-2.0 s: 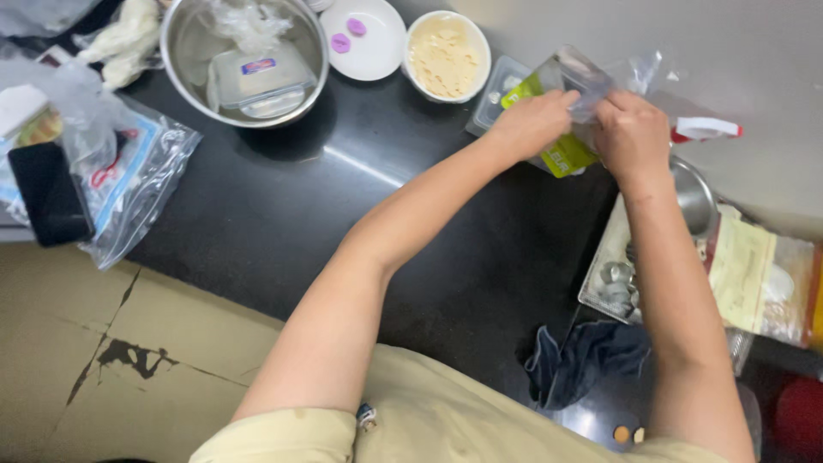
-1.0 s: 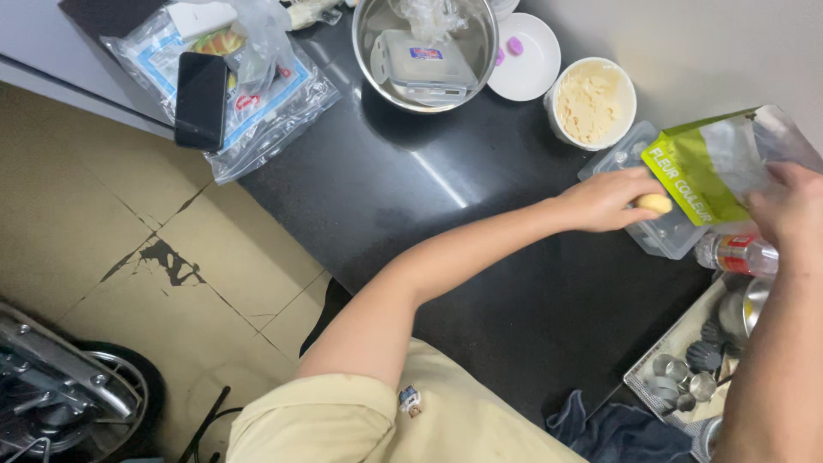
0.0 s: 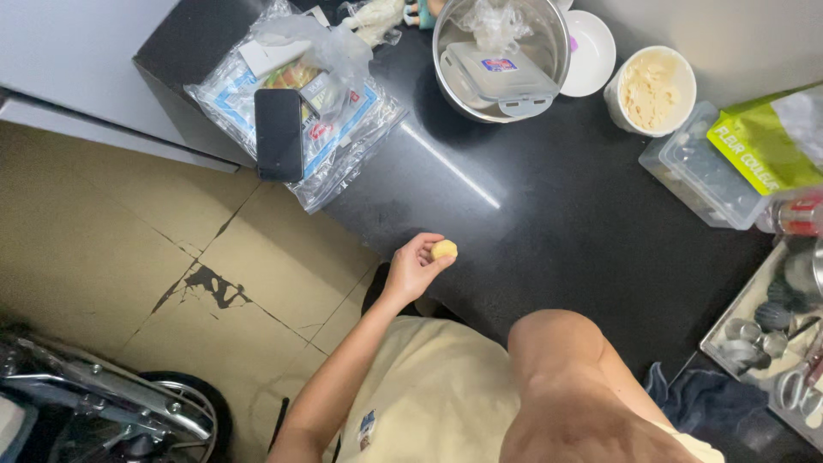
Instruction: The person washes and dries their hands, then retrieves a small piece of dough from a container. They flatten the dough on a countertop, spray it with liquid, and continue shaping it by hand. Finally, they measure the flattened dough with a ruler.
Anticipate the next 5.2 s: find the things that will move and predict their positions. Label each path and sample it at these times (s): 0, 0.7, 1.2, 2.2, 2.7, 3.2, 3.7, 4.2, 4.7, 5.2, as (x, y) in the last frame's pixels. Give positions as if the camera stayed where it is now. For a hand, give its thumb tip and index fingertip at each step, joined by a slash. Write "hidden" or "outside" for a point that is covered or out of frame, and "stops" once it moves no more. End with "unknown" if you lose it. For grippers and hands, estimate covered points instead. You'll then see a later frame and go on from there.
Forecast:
small yellow dough piece: (444, 250) (492, 251) (551, 302) (415, 372) (310, 381) (298, 349) (503, 360) (560, 287) stops
green spray bottle: hidden hidden hidden hidden (368, 218) (365, 258) (547, 412) (607, 387) (601, 384) (590, 383)
left hand: (449, 258)/(441, 241) (488, 254)/(488, 247) (528, 297)/(527, 292) (408, 363)/(420, 360) (320, 377)/(322, 369) (300, 346)/(304, 334) (485, 350)/(496, 335) (544, 277)/(546, 260) (470, 320)/(466, 298) (451, 342)/(447, 321)
right hand: outside (501, 304)/(497, 282) (532, 307)/(532, 297) (414, 384)/(412, 363) (358, 211)/(388, 199) (372, 259)/(380, 258) (573, 435)/(590, 373) (580, 358)/(590, 324) (576, 350)/(585, 335) (571, 347)/(581, 335)

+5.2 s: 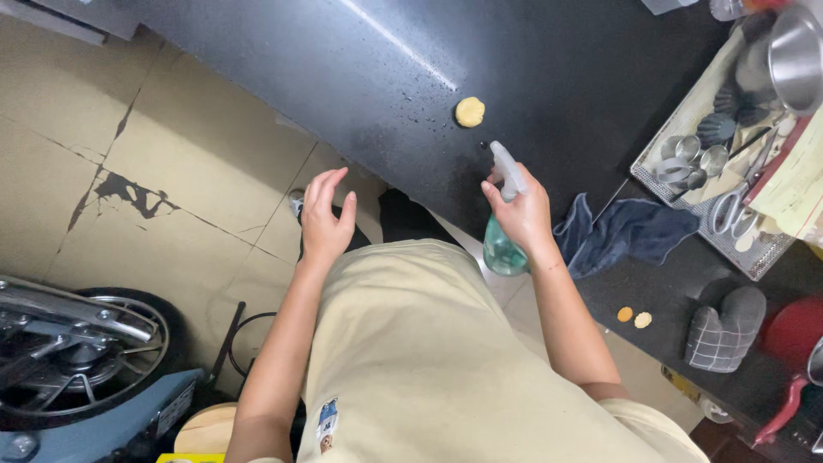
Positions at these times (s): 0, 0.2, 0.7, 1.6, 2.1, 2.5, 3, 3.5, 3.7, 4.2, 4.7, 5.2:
small yellow dough piece: (469, 112) (469, 112) (469, 112) hidden hidden (458, 122) (447, 127) (436, 84) (438, 83) (441, 81) (444, 79) (444, 88)
green spray bottle: (505, 221) (500, 221) (442, 224) hidden hidden hidden hidden hidden hidden hidden hidden hidden
left hand: (351, 195)/(343, 170) (342, 199)/(336, 175) (349, 235)/(343, 206) (339, 94)/(333, 87) (337, 108)/(336, 106) (335, 213)/(332, 215) (445, 126)/(444, 101) (410, 83)/(425, 76) (464, 66)/(470, 57) (480, 80)/(479, 74) (428, 80)/(438, 57) (418, 97)/(433, 91)
right hand: (484, 185)/(496, 169) (484, 184)/(498, 171) (424, 196)/(441, 168) (493, 70)/(497, 69) (469, 81)/(495, 58) (468, 56)/(493, 35) (449, 133)/(462, 111) (446, 81)/(448, 68) (424, 25)/(440, 3) (406, 12)/outside (449, 89)/(461, 68) (440, 111)/(443, 100)

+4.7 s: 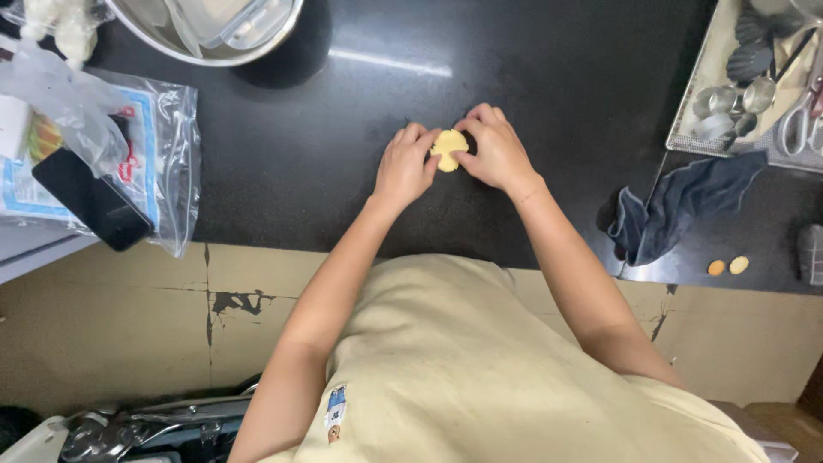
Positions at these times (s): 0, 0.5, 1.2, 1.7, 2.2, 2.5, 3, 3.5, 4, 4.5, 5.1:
small yellow dough piece: (449, 149) (452, 158) hidden hidden (445, 162) (443, 158) (444, 158) (453, 168) hidden hidden (444, 169)
left hand: (435, 153)/(435, 129) (433, 170)/(443, 158) (480, 154)/(471, 144) (470, 162)/(465, 152) (428, 134)/(423, 123) (438, 163)/(428, 141) (444, 156)/(437, 142) (447, 194)/(459, 177) (442, 171)/(439, 166) (455, 174)/(453, 167) (426, 143)/(423, 129)
right hand: (456, 150)/(459, 127) (457, 175)/(456, 167) (391, 135)/(406, 96) (398, 139)/(407, 98) (432, 124)/(422, 106) (451, 164)/(437, 142) (451, 159)/(449, 145) (473, 171)/(465, 163) (405, 137)/(416, 112) (380, 143)/(400, 110) (426, 133)/(423, 119)

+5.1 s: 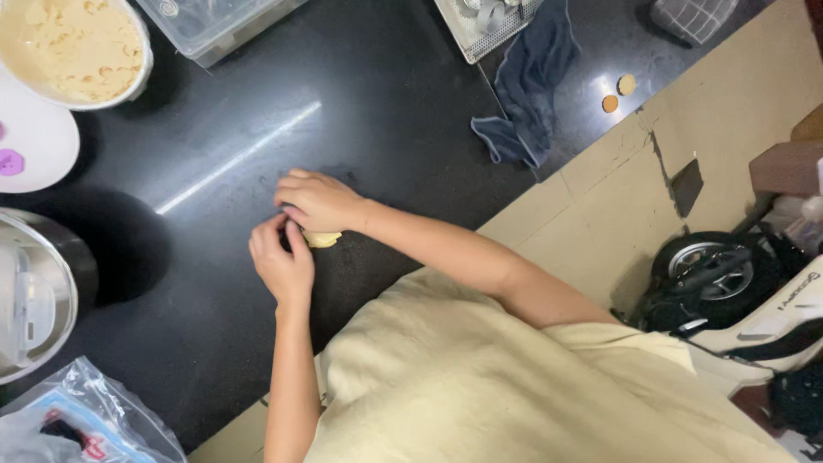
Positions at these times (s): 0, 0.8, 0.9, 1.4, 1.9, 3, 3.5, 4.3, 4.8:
left hand: (295, 222)/(283, 214) (308, 236)/(300, 229) (310, 243)/(308, 236) (311, 272)/(316, 251) (335, 223)/(330, 220) (298, 262)/(297, 258) (340, 228)/(325, 218) (336, 238)/(328, 217) (338, 205)/(327, 202)
right hand: (286, 217)/(275, 209) (320, 237)/(309, 231) (327, 247)/(318, 239) (276, 229)/(277, 225) (258, 258)/(241, 212) (335, 242)/(309, 230) (328, 221)/(322, 212) (344, 216)/(333, 214) (272, 221)/(261, 183)

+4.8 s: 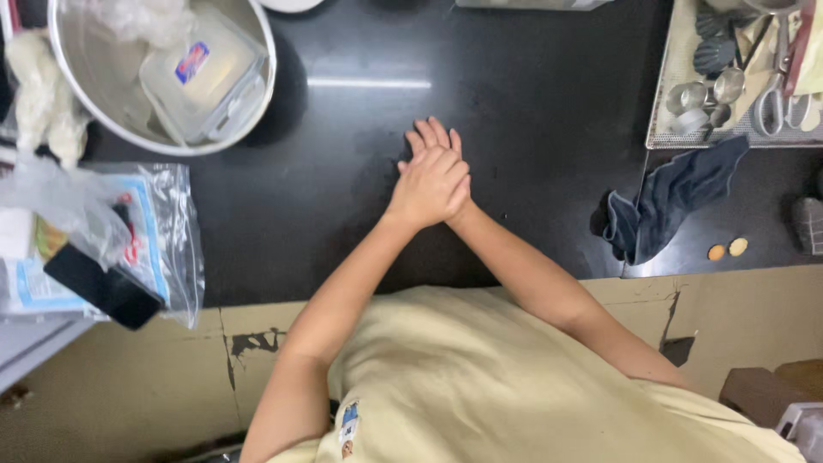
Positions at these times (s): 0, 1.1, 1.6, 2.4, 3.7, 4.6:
metal ruler: hidden hidden hidden hidden (705, 256) (722, 251)
orange scalloped cookie: (716, 252) (716, 252) (716, 252) (716, 252) (694, 245) (661, 226)
grey checked oven mitt: (810, 225) (810, 225) (810, 225) (810, 225) (810, 225) outside
dark cabinet door: hidden hidden (565, 240) (585, 229) hidden hidden
left hand: (463, 186)/(455, 177) (545, 215)/(549, 208) (568, 179)/(563, 175) (677, 203)/(665, 200) (676, 254)/(687, 232) (649, 240)/(662, 218)
right hand: (396, 161)/(411, 124) (587, 208)/(612, 201) (627, 288)/(623, 288) (632, 389)/(620, 373) (721, 263)/(710, 260) (778, 208)/(795, 193)

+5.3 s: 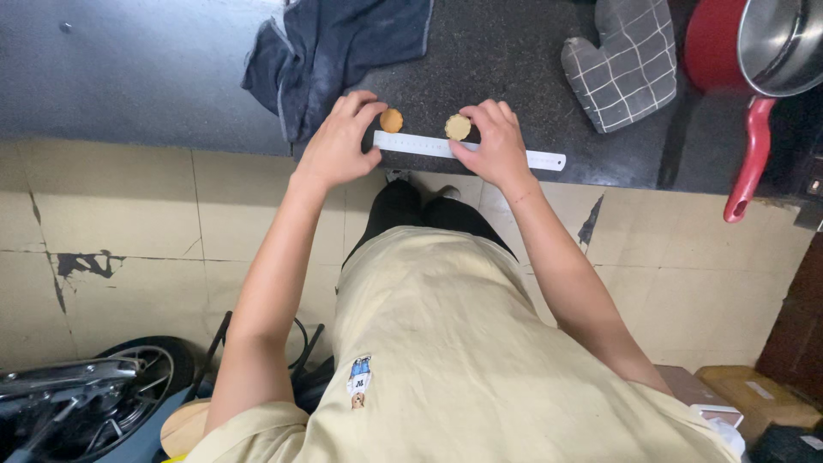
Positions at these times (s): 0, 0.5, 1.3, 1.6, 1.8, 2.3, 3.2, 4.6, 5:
pale yellow scalloped cookie: (458, 127) (435, 121) (423, 125) stops
left hand: (376, 150)/(383, 109) (391, 158)/(379, 135) stops
right hand: (453, 143)/(461, 115) (436, 137)/(437, 109) (426, 143)/(422, 115) (431, 145)/(424, 117) (431, 146)/(423, 118) (439, 148)/(432, 107) (460, 161)/(464, 142) stops

